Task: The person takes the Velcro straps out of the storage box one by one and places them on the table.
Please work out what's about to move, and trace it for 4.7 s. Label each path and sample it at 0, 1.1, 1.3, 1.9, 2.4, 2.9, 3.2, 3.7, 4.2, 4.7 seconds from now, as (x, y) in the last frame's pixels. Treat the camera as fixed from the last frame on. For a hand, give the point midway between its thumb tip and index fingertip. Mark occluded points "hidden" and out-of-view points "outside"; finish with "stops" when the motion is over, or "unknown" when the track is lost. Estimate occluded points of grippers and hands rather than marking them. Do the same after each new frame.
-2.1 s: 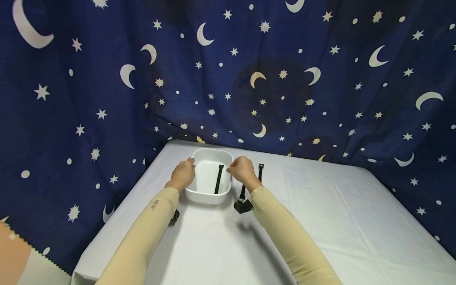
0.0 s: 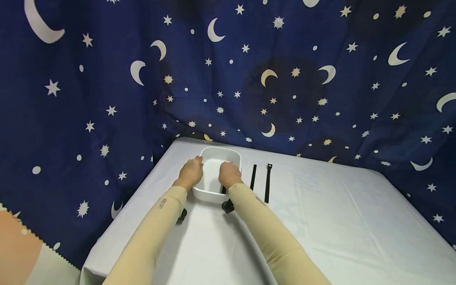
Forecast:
black Velcro strap: (224, 180) (222, 177) (222, 177) (223, 175) (224, 174) (221, 174) (219, 173) (222, 171) (230, 168) (233, 163)
right hand: (231, 175) (227, 180) (227, 181) (228, 180) (228, 179) (227, 180) (226, 178) (232, 173) (240, 169) (244, 165)

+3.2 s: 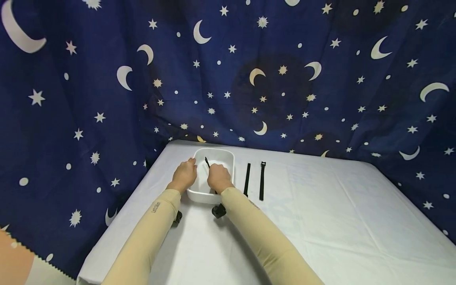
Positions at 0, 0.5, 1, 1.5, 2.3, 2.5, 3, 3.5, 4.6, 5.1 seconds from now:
black Velcro strap: (212, 174) (214, 171) (221, 168) (224, 163) (241, 158) (246, 159) (260, 163) (271, 168) (277, 180) (277, 182)
right hand: (219, 178) (224, 173) (232, 168) (235, 165) (249, 161) (254, 162) (268, 167) (279, 171) (287, 183) (287, 184)

